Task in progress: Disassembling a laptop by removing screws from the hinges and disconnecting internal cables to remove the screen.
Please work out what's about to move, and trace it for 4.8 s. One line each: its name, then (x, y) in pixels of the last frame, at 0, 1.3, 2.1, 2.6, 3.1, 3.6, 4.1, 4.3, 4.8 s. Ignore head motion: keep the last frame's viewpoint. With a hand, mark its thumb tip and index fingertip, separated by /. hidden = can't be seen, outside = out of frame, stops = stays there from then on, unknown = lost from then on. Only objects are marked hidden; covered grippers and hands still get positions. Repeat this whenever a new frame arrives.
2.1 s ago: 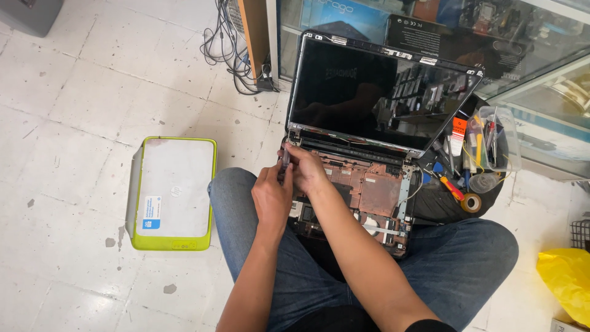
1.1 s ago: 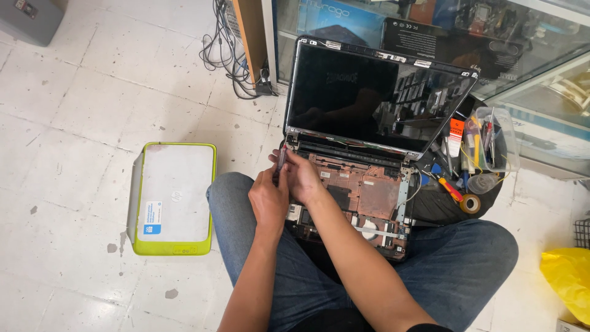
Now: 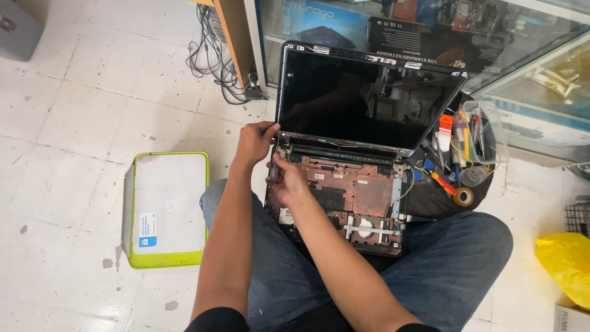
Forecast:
left hand: (276, 124)/(275, 124) (270, 172)/(263, 171) (275, 172)/(256, 163) (276, 175)/(259, 162) (275, 174)/(257, 161) (276, 173)/(258, 166) (277, 171)/(259, 166) (273, 176)/(266, 171) (273, 176)/(266, 171)
right hand: (276, 153)/(274, 157) (274, 157)/(265, 154) (270, 152)/(265, 159) (266, 150)/(261, 156) (268, 150)/(264, 155) (273, 149)/(267, 151) stops

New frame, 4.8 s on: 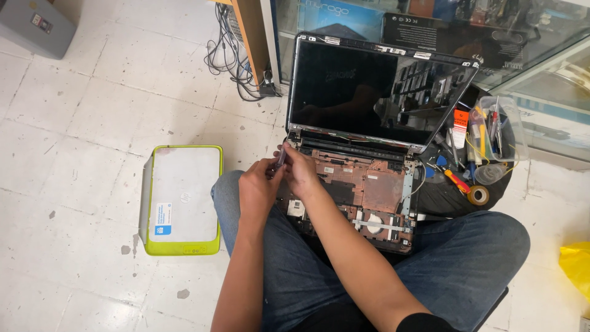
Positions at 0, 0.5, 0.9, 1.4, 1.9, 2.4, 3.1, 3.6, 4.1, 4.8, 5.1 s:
small purple-handled screwdriver: (281, 157) (280, 158) (280, 153) (279, 156) (281, 160) (291, 166) (311, 169) (342, 183) (352, 186) stops
left hand: (284, 168)/(276, 163) (288, 166)/(272, 152) (281, 164)/(272, 163) (282, 163)/(272, 167) (283, 166)/(274, 171) (295, 178)/(282, 177) (301, 194)/(288, 186) (268, 138)/(270, 131) (299, 174)/(291, 148) (289, 152)/(295, 154) (278, 135)/(276, 128)
right hand: (285, 144)/(280, 146) (284, 143)/(283, 147) (295, 141)/(296, 132) (281, 139)/(286, 133) (280, 143)/(285, 137) (296, 150)/(298, 142) (315, 152)/(322, 137) (343, 183)/(341, 171) (353, 185)/(353, 181) (357, 188)/(356, 186) (354, 187)/(352, 187)

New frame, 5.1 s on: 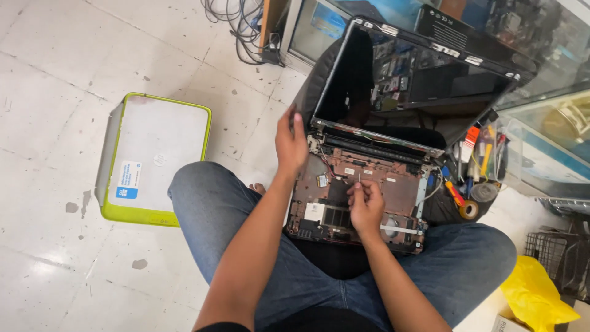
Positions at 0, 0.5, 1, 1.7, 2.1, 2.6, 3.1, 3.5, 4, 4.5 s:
small purple-handled screwdriver: (358, 186) (358, 185) (358, 183) (360, 182) (360, 182) (360, 182) (365, 185) (341, 146) (347, 168) (353, 191)
left hand: (297, 115)/(293, 105) (342, 69)/(343, 60) (340, 71)/(336, 51) (331, 74)/(331, 77) (331, 77)/(333, 82) (328, 84)/(331, 89) (325, 82)/(327, 79) stops
right hand: (359, 184)/(357, 183) (357, 184)/(353, 186) (357, 183)/(353, 184) (360, 182)/(355, 183) (360, 182)/(355, 183) (360, 182)/(354, 183) (355, 180)/(358, 178) (337, 151)/(339, 139) (336, 149)/(337, 136) (348, 198)/(347, 172)

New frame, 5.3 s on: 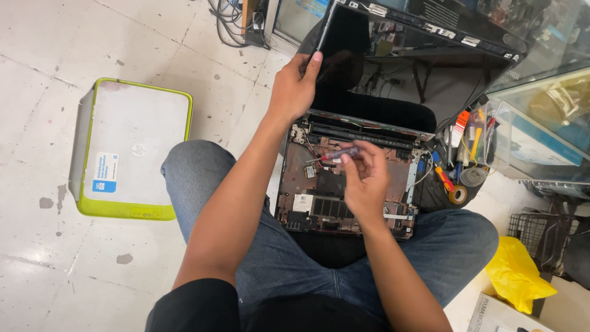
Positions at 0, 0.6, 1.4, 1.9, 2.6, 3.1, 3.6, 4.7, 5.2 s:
small purple-handled screwdriver: (336, 155) (315, 136) (315, 139) (314, 141) (306, 136) (311, 131) (312, 140) hidden hidden
left hand: (319, 54)/(317, 61) (316, 54)/(318, 62) (317, 53)/(317, 62) (318, 54)/(318, 64) (320, 55)/(319, 64) (321, 56)/(320, 69) (321, 68)/(318, 58) (298, 102)/(300, 93) (304, 143)/(307, 137)
right hand: (345, 156)/(353, 143) (320, 140)/(324, 126) (319, 142)/(323, 130) (316, 141)/(318, 132) (315, 141)/(317, 149) (331, 143)/(325, 143) (309, 141)/(336, 145) (307, 143)/(313, 124) (314, 148)/(313, 135)

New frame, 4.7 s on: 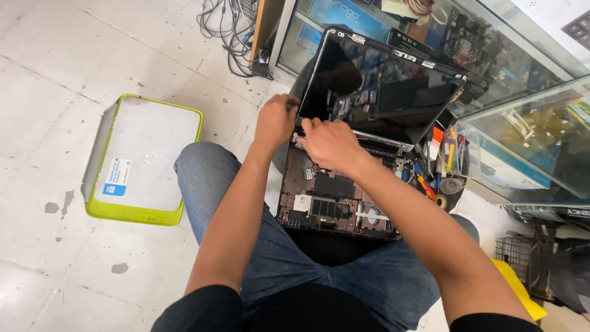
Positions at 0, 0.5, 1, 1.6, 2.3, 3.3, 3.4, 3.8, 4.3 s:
small purple-handled screwdriver: hidden hidden hidden (314, 146) (309, 138) (307, 137) (306, 137) (306, 140) (302, 142)
left hand: (296, 110)/(297, 103) (300, 147)/(302, 142) (288, 155)/(283, 142) (295, 164)/(286, 149) (305, 154)/(300, 135) (309, 149)/(298, 134) (307, 151)/(301, 131) (309, 151)/(300, 137) (306, 150)/(301, 144)
right hand: (303, 140)/(308, 126) (309, 141)/(308, 132) (310, 145)/(314, 131) (319, 150)/(316, 144) (313, 149)/(307, 137) (311, 146)/(310, 136) (313, 146)/(309, 138) (311, 148)/(307, 138) (316, 148)/(297, 130)

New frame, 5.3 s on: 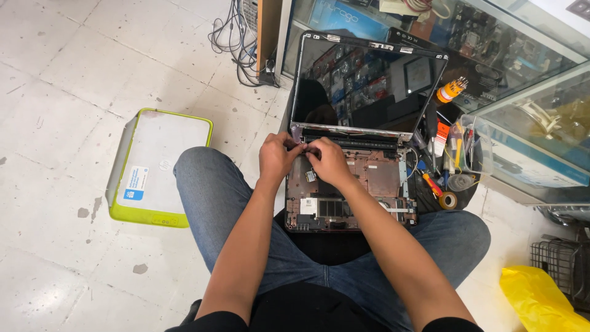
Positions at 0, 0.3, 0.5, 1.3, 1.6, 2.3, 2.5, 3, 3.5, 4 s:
small purple-handled screwdriver: (297, 136) (290, 136) (284, 135) (260, 131) (270, 132) (309, 144) (310, 147) (304, 149) (316, 156) (362, 187)
left hand: (304, 147)/(293, 146) (302, 145)/(289, 145) (301, 144)/(286, 146) (285, 135)/(272, 138) (293, 136)/(280, 138) (331, 149)/(321, 148) (332, 152)/(322, 151) (323, 152)/(315, 150) (337, 159)/(331, 157) (375, 190)/(375, 185)
right hand: (307, 155)/(307, 149) (302, 156)/(304, 152) (298, 154)/(305, 152) (301, 155)/(307, 149) (387, 155)/(394, 151) (423, 185)/(425, 179) (424, 179)/(427, 176) (409, 193)/(410, 190) (397, 208)/(402, 214) (409, 193)/(414, 179)

